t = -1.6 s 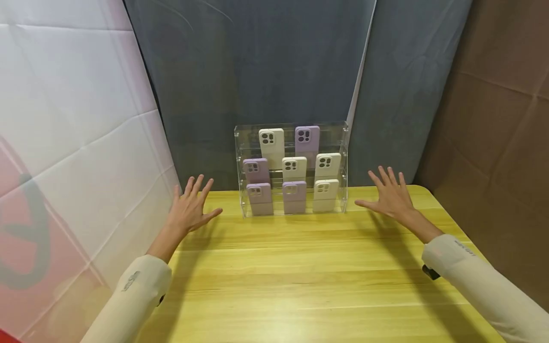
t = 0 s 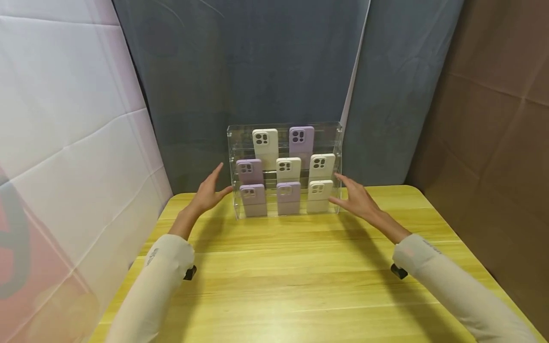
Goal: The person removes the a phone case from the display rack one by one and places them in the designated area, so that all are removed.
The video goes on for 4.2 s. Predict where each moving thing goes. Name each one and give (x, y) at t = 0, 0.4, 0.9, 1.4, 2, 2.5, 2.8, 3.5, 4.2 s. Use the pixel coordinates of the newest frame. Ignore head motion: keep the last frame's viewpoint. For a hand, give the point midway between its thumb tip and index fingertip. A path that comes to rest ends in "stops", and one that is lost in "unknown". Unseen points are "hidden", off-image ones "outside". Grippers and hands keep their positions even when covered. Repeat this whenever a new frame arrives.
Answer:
white phone case: (319, 196) (319, 196) (319, 196) (319, 196) (319, 191) (321, 183) (320, 183) (298, 198) (263, 215)
right hand: (319, 186) (317, 185) (317, 183) (316, 183) (316, 178) (320, 169) (318, 166) (296, 178) (263, 194)

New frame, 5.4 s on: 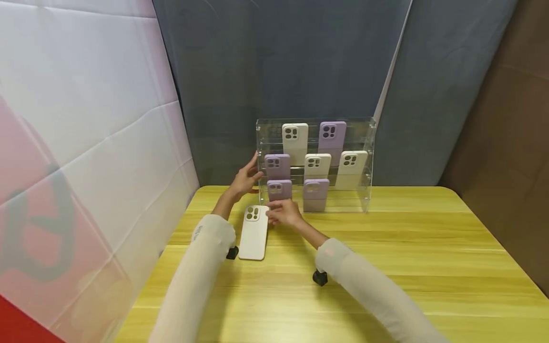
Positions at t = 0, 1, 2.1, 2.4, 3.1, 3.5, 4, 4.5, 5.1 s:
white phone case: (254, 232) (247, 243) stops
right hand: (254, 209) (247, 219) (250, 218) (254, 215) (275, 212) (287, 209) (308, 206) (324, 191) (316, 183)

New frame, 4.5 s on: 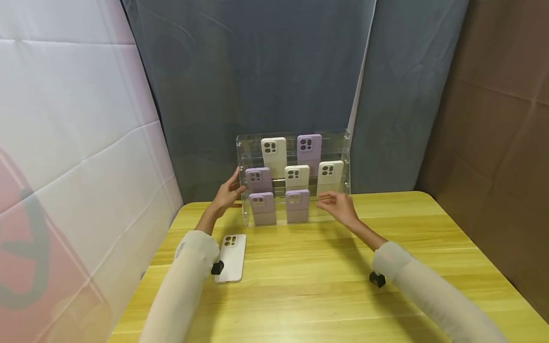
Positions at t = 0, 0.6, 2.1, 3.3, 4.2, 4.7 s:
purple phone case: (298, 207) (297, 206) (294, 196) (271, 217) (260, 241) (255, 249)
right hand: (305, 200) (297, 192) (292, 185) (267, 195) (257, 216) (254, 226)

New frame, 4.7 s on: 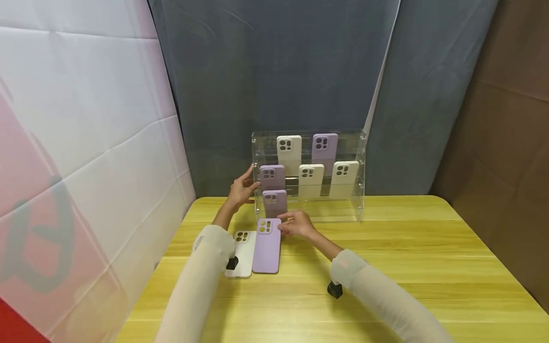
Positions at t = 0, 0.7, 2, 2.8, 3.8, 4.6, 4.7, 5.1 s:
purple phone case: (275, 205) (275, 205) (275, 205) (275, 205) (278, 206) (281, 203) (282, 202) (287, 196)
right hand: (266, 222) (266, 232) (267, 230) (278, 216) (273, 193) (275, 190) (276, 189) (280, 184)

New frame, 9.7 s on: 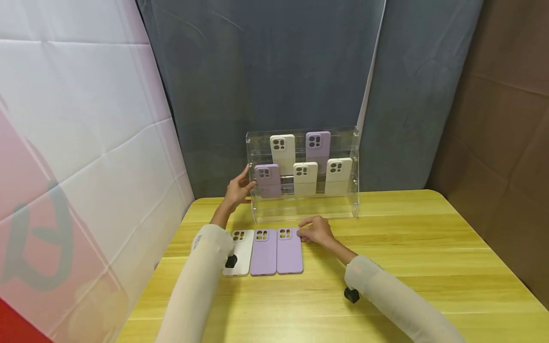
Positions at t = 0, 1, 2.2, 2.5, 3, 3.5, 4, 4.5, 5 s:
right hand: (286, 230) (298, 219) (329, 193) (336, 184) (338, 168) (336, 163) (338, 161) (340, 157) (339, 155)

